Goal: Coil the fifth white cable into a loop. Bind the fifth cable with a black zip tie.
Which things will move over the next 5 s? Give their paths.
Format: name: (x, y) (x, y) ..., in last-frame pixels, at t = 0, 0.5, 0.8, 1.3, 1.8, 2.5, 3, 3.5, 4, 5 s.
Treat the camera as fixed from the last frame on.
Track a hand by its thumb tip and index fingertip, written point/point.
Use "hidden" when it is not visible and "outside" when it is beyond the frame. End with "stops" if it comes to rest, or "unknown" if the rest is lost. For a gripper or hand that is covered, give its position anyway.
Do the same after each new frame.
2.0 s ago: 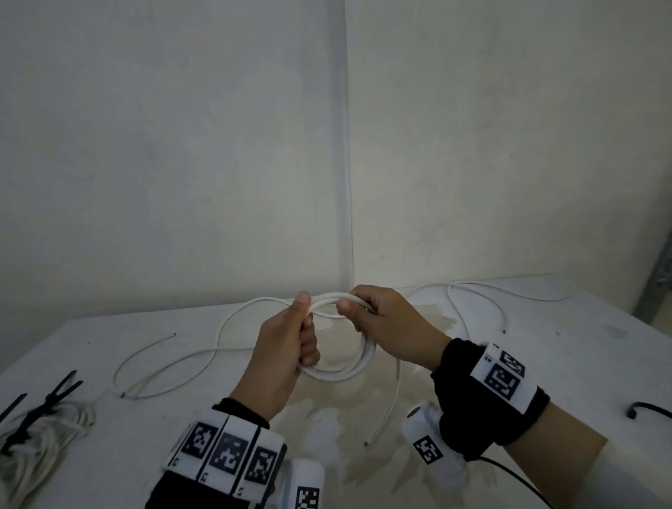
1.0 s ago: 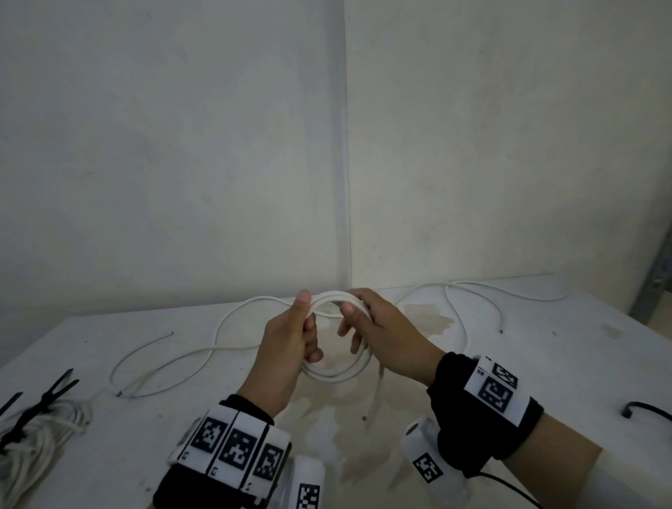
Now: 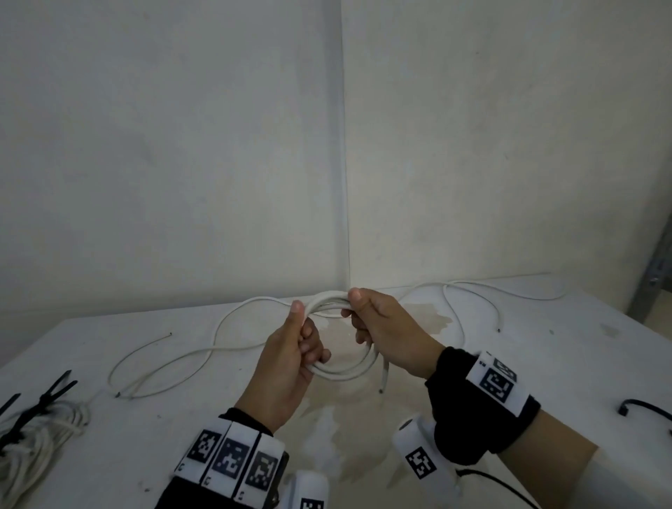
white cable: (342, 376) (343, 399) (327, 382) (331, 376) (332, 382) (351, 395) (383, 383) (431, 406) (493, 428) (506, 428)
black zip tie: hidden hidden hidden hidden hidden hidden outside outside outside (610, 414)
left hand: (299, 299)/(310, 335) (326, 296)/(324, 352) (299, 295)/(296, 340) (298, 290)/(300, 337) (299, 299)/(301, 338) (316, 304)/(338, 345) (354, 300)/(360, 335) (421, 319)/(420, 347) (472, 337)/(470, 362) (485, 337)/(486, 364)
right hand: (346, 287)/(343, 319) (332, 311)/(343, 334) (355, 307)/(343, 316) (340, 322)/(338, 330) (340, 335)/(336, 321) (347, 310)/(349, 331) (398, 306)/(399, 331) (440, 321)/(435, 338) (535, 345)/(517, 353) (601, 413)/(596, 416)

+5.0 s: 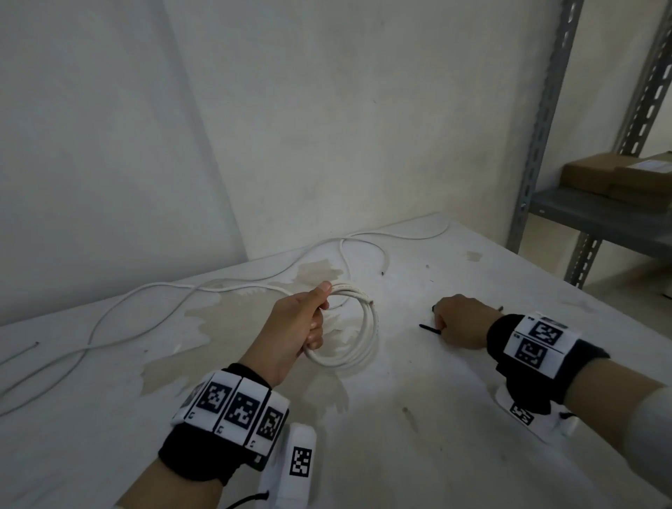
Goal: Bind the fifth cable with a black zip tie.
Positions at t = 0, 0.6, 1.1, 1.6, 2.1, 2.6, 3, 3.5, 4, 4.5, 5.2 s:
white cable: (344, 361) (296, 361) (278, 360) (252, 367) (263, 358) (260, 356) (231, 362) (232, 370) (227, 373) (223, 373) (216, 375)
black zip tie: (428, 329) (374, 334) (350, 292) (353, 337) (301, 307) (205, 333) (135, 317) (84, 310) (83, 314) (56, 318) (46, 323)
black zip tie: hidden hidden (343, 288) (340, 314) stops
left hand: (327, 282)/(326, 307) (275, 282)/(275, 308) (254, 281)/(256, 308) (231, 290)/(231, 315) (239, 285)/(243, 310) (245, 291)/(238, 284) (221, 288)/(227, 310) (202, 277)/(232, 303) (199, 279)/(218, 313) (186, 277)/(220, 311) (176, 281)/(211, 311)
right hand: (447, 328)/(446, 332) (392, 323)/(394, 337) (391, 304)/(386, 289) (402, 326)/(401, 332) (359, 314)/(350, 311) (286, 329)/(283, 328) (245, 317)/(236, 325) (211, 302)/(215, 323) (208, 302)/(216, 326) (201, 304)/(212, 325) (191, 304)/(206, 327)

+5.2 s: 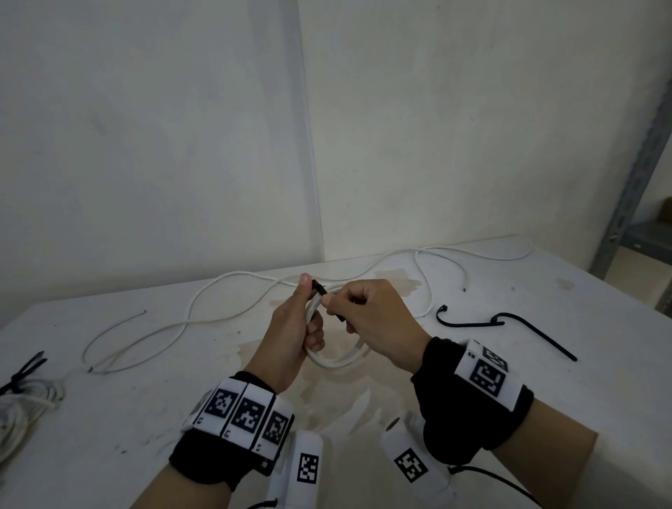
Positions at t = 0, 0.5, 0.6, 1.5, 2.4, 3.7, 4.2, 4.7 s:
white cable: (336, 363) (333, 363) (332, 363) (324, 361) (331, 381) (318, 368) (296, 361) (206, 412)
black zip tie: (320, 290) (314, 290) (314, 291) (308, 287) (327, 308) (304, 268) (299, 261) (212, 301)
left hand: (306, 271)/(333, 303) (301, 270)/(330, 303) (300, 271)/(330, 301) (303, 276)/(321, 300) (327, 297)/(328, 322) (292, 285)/(304, 302) (261, 305)/(268, 293) (165, 348)/(174, 339)
right hand: (322, 294)/(331, 317) (315, 297)/(327, 318) (314, 297)/(324, 318) (305, 289)/(311, 304) (319, 261)/(321, 286) (318, 285)/(314, 301) (308, 289)/(296, 299) (200, 339)/(186, 316)

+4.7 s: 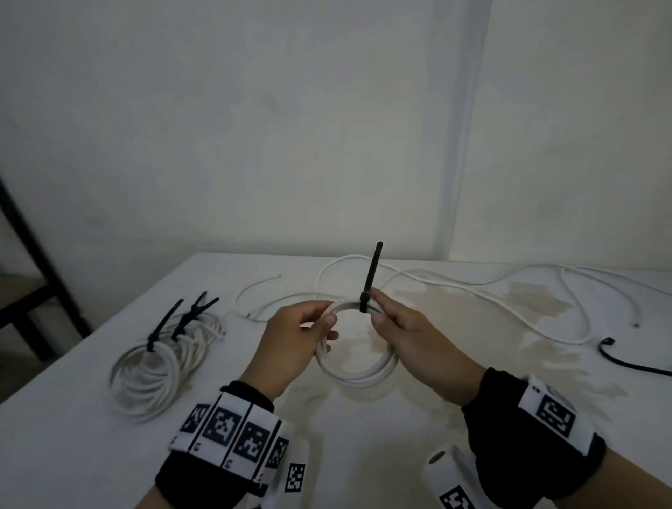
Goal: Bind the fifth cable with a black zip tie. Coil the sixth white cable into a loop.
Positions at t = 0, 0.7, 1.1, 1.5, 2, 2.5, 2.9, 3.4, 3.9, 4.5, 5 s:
white cable: (357, 380) (185, 416) (113, 431) (142, 369) stops
white cable: (441, 276) (441, 276) (441, 276) (441, 276) (441, 276) (351, 308) (359, 294) (380, 309) (370, 291) (386, 306) (390, 337)
black zip tie: (371, 278) (221, 311) (157, 333) stops
left hand: (334, 312)/(343, 306) (175, 347)/(183, 340) (104, 368)/(112, 365) (132, 357)/(130, 340) (275, 303)/(272, 293) (281, 294)/(279, 290) (283, 283)/(278, 284) (295, 243)/(302, 253) (344, 217)/(343, 239) (417, 255)/(412, 261) (395, 227)/(400, 258)
right hand: (367, 311)/(352, 287) (261, 345)/(276, 314) (271, 328)/(287, 311) (310, 328)/(328, 312) (375, 307)/(386, 292) (382, 291)/(371, 280) (390, 277)/(392, 276) (441, 270)/(423, 264) (420, 274)/(417, 268) (410, 235)/(402, 239) (418, 235)/(406, 238)

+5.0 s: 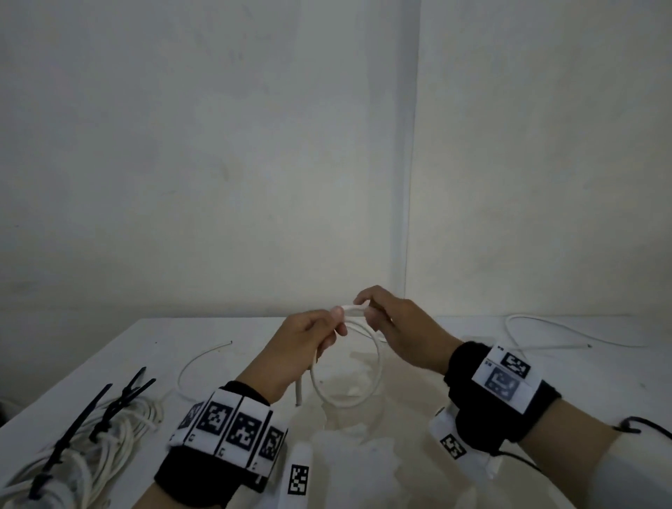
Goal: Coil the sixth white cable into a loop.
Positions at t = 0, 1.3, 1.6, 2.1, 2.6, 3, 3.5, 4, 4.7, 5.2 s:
white cable: (349, 405) (348, 422) (343, 417) (354, 405) (369, 397) (380, 398) (383, 384) (385, 378) (343, 313) (333, 313)
left hand: (337, 302)/(344, 335) (332, 328)/(341, 344) (332, 336)/(345, 344) (341, 335)/(342, 342) (347, 359)/(343, 349) (366, 351)/(364, 352) (365, 333)/(375, 349) (364, 330)/(379, 348) (294, 308)/(308, 322) (281, 295)/(302, 308)
right hand: (362, 307)/(352, 310) (373, 318)/(371, 335) (374, 330)/(357, 337) (359, 330)/(363, 353) (375, 322)/(376, 342) (390, 324)/(396, 349) (405, 322)/(408, 346) (408, 316)/(408, 337) (439, 335)/(436, 340) (427, 379)/(415, 364)

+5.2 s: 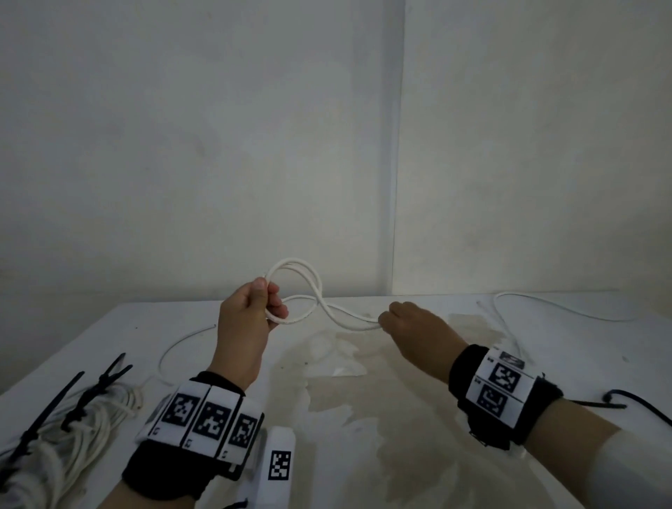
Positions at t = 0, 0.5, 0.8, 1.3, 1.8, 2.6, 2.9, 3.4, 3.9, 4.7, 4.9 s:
white cable: (318, 294) (303, 278) (314, 280) (338, 287) (356, 379) (360, 390) (339, 358) (317, 289) (343, 294) (366, 394) (372, 390)
left hand: (257, 276)/(280, 289) (242, 285)/(263, 298) (260, 281)/(280, 291) (314, 299)/(335, 314) (331, 307)/(353, 334) (342, 314)/(352, 338) (293, 296)/(308, 313) (259, 266)/(279, 279) (325, 298)/(338, 318) (354, 330)/(351, 350) (351, 323)/(353, 342)
right hand: (413, 358)/(400, 344) (394, 273)/(384, 275) (383, 321)/(372, 325) (319, 338)/(332, 345) (336, 314)/(340, 309) (347, 310)/(352, 322) (386, 286)/(384, 293) (361, 341)/(368, 347) (336, 380)/(347, 356) (357, 317)/(360, 319) (360, 298)/(357, 324)

